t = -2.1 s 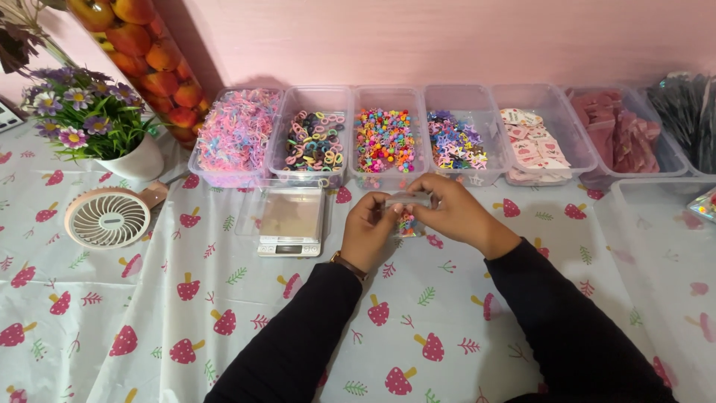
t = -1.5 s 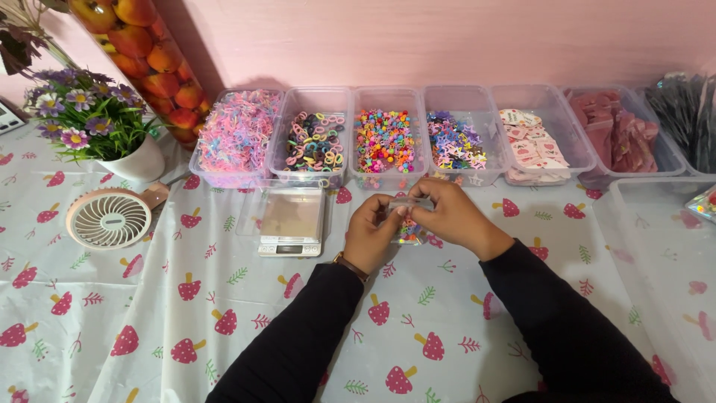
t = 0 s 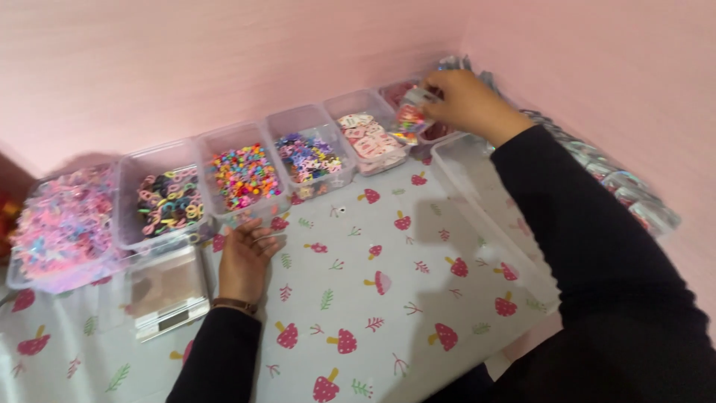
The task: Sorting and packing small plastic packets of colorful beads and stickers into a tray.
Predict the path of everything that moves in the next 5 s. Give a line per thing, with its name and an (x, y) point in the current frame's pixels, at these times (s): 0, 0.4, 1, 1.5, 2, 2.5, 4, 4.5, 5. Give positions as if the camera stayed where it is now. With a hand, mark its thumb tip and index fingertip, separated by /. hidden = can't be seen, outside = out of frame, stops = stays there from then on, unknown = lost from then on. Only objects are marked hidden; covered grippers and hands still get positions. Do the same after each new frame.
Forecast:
clear packet filled with colorful beads: (413, 115) (500, 129) (505, 136) (498, 138) stops
holographic zip pouch: hidden hidden hidden hidden hidden (484, 91) (278, 245) (285, 260) (272, 245)
left hand: (226, 226)/(259, 223) (225, 227)/(258, 224) (224, 229)/(259, 225) (224, 227)/(259, 224) (225, 227)/(259, 224) (224, 227)/(260, 224) (260, 237)/(293, 223) (282, 238)/(300, 239) (250, 228)/(287, 221)
right hand: (427, 108)/(433, 105) (517, 119)/(521, 119) (516, 132)/(521, 129) (515, 86)/(518, 85) (481, 97)/(485, 97) (493, 84)/(492, 83) (285, 210)/(275, 203) (285, 243)/(283, 251) (339, 139)/(323, 135)

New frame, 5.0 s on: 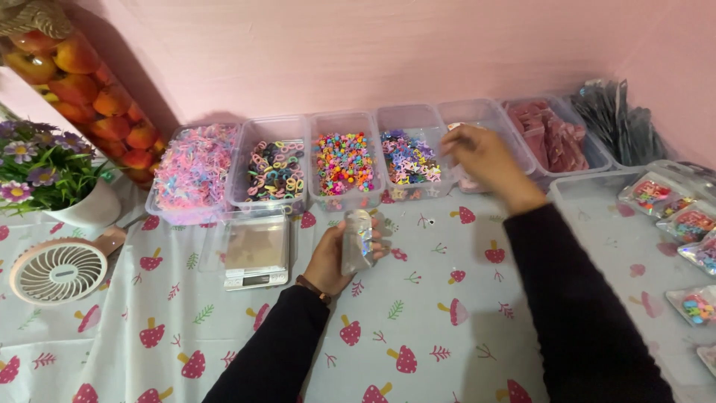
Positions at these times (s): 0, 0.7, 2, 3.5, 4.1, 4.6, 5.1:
pink and white sticker card: hidden hidden (473, 142) (364, 241) (365, 253) (369, 255) (363, 250)
left hand: (344, 219)/(377, 221) (329, 215)/(368, 216) (330, 215)/(369, 214) (358, 222)/(383, 229) (359, 226)/(383, 230) (361, 229)/(386, 231) (352, 226)/(381, 228)
right hand: (456, 152)/(439, 144) (480, 144)/(481, 141) (479, 144)/(470, 139) (378, 228)/(374, 233) (379, 240)/(375, 242) (369, 250)/(368, 247) (370, 246)/(369, 246)

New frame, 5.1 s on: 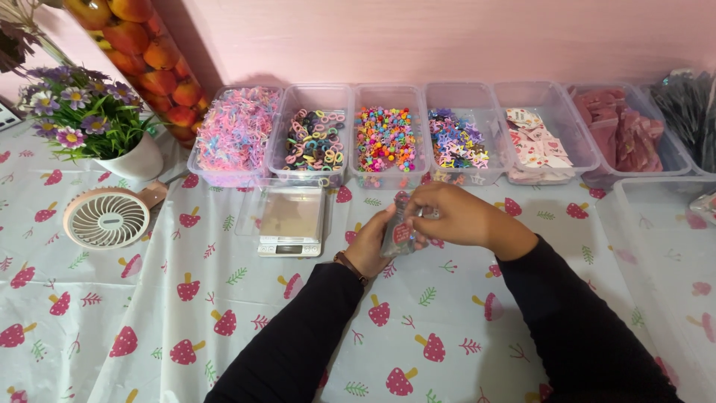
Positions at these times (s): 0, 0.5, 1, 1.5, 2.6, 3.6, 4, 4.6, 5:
holographic zip pouch: (399, 228) (366, 209) (358, 209) (358, 209) (359, 208) (374, 210) (385, 206) (395, 215) (375, 207)
pink and white sticker card: (401, 233) (369, 213) (359, 210) (359, 210) (360, 209) (374, 214) stops
handful of colorful beads: hidden hidden hidden (363, 165) (388, 154) (419, 190) (423, 195) (418, 185) (422, 201)
left hand: (391, 207)/(421, 212) (342, 193)/(377, 183) (334, 189)/(365, 179) (332, 190)/(364, 181) (331, 193)/(365, 182) (355, 190)/(387, 185) (381, 200)/(394, 196) (395, 205)/(412, 195) (357, 190)/(390, 186)
right hand: (411, 230)/(410, 229) (389, 136)/(384, 153) (334, 157)/(355, 184) (338, 150)/(361, 170) (373, 154)/(381, 144) (415, 183)/(405, 176) (412, 187)/(405, 177) (398, 185)/(397, 179) (411, 185)/(406, 191)

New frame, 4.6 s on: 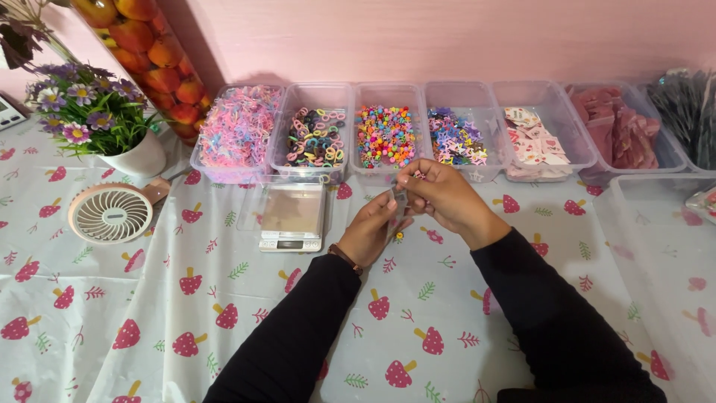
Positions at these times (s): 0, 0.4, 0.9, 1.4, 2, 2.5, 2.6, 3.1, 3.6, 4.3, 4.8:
holographic zip pouch: (396, 209) (376, 202) (367, 199) (383, 199) (388, 210) (378, 204) (378, 204) (378, 204) (378, 205) (391, 209) (385, 205)
handful of colorful beads: (418, 179) (423, 195) (409, 221) (427, 187) (425, 197) (427, 181) (427, 181) (422, 180) (421, 181) (424, 184) (427, 187)
small yellow bead: (399, 235) (399, 235) (399, 236) (393, 231) (386, 225) (378, 219) (378, 220) (378, 220) (378, 221) (388, 227) (384, 223)
left hand: (396, 199)/(413, 190) (359, 185)/(391, 182) (343, 182)/(380, 175) (371, 186)/(390, 175) (381, 194)/(403, 194) (356, 185)/(395, 181) (356, 185)/(395, 181) (356, 185)/(396, 181) (356, 185)/(395, 182) (388, 198)/(404, 192) (370, 184)/(405, 184)
right hand: (399, 179)/(398, 174) (411, 180)/(407, 186) (397, 235)/(395, 227) (407, 194)/(405, 192) (411, 179)/(406, 184) (424, 169)/(413, 161) (425, 173)/(415, 163) (427, 181)/(417, 164) (423, 172)/(412, 165) (403, 177)/(400, 181) (415, 170)/(403, 166)

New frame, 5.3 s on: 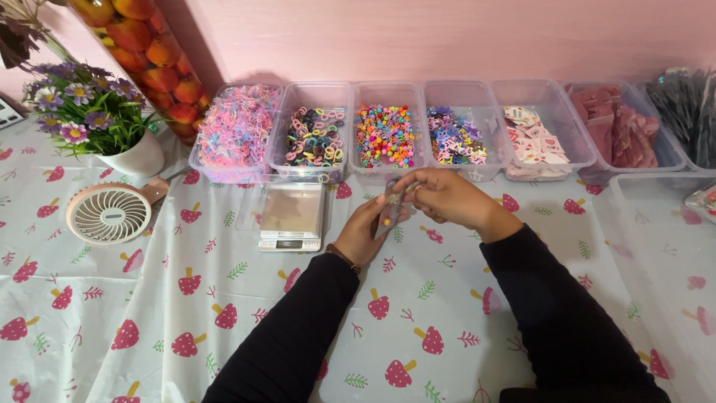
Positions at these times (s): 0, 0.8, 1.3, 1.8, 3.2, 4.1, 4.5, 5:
holographic zip pouch: (390, 209) (395, 223) (391, 206) (380, 205) (381, 205) (400, 213) stops
handful of colorful beads: (416, 188) (417, 191) (419, 196) (437, 178) (428, 179) (413, 194) (412, 196) (417, 186)
small yellow bead: (387, 222) (391, 236) (387, 220) (383, 219) (382, 220) (396, 231) stops
left hand: (372, 194)/(395, 196) (383, 196)/(399, 194) (386, 192)/(397, 179) (356, 184)/(389, 177) (363, 185)/(396, 176) (398, 200)/(413, 188) stops
right hand: (420, 197)/(399, 192) (413, 200)/(401, 200) (414, 201)/(395, 195) (430, 167)/(419, 162) (430, 175)/(416, 160) (405, 174)/(404, 184) (399, 174)/(399, 182) (399, 178)/(402, 185)

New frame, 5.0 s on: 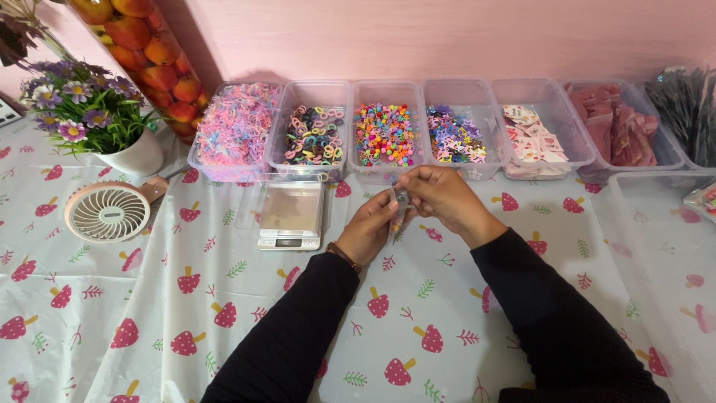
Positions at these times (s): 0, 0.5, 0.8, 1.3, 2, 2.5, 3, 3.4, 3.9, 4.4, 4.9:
handful of colorful beads: (416, 185) (420, 177) (421, 176) (410, 182) (430, 175) (428, 176) (423, 178) (421, 176) (427, 171) (419, 173) (425, 169)
left hand: (401, 200)/(414, 184) (385, 190)/(402, 180) (382, 191)/(402, 180) (397, 202)/(406, 185) (385, 193)/(405, 183) (402, 204)/(412, 184) (409, 212)/(413, 191) (407, 212)/(410, 190) (380, 190)/(411, 191) (404, 205)/(411, 190) (398, 202)/(407, 196)
right hand: (399, 177)/(401, 184) (427, 185)/(417, 159) (421, 166)/(415, 162) (402, 185)/(405, 183) (431, 174)/(430, 160) (427, 174)/(435, 158) (418, 176)/(427, 161) (418, 177)/(426, 161) (425, 168)/(428, 161) (417, 171)/(417, 164) (419, 172)/(418, 168)

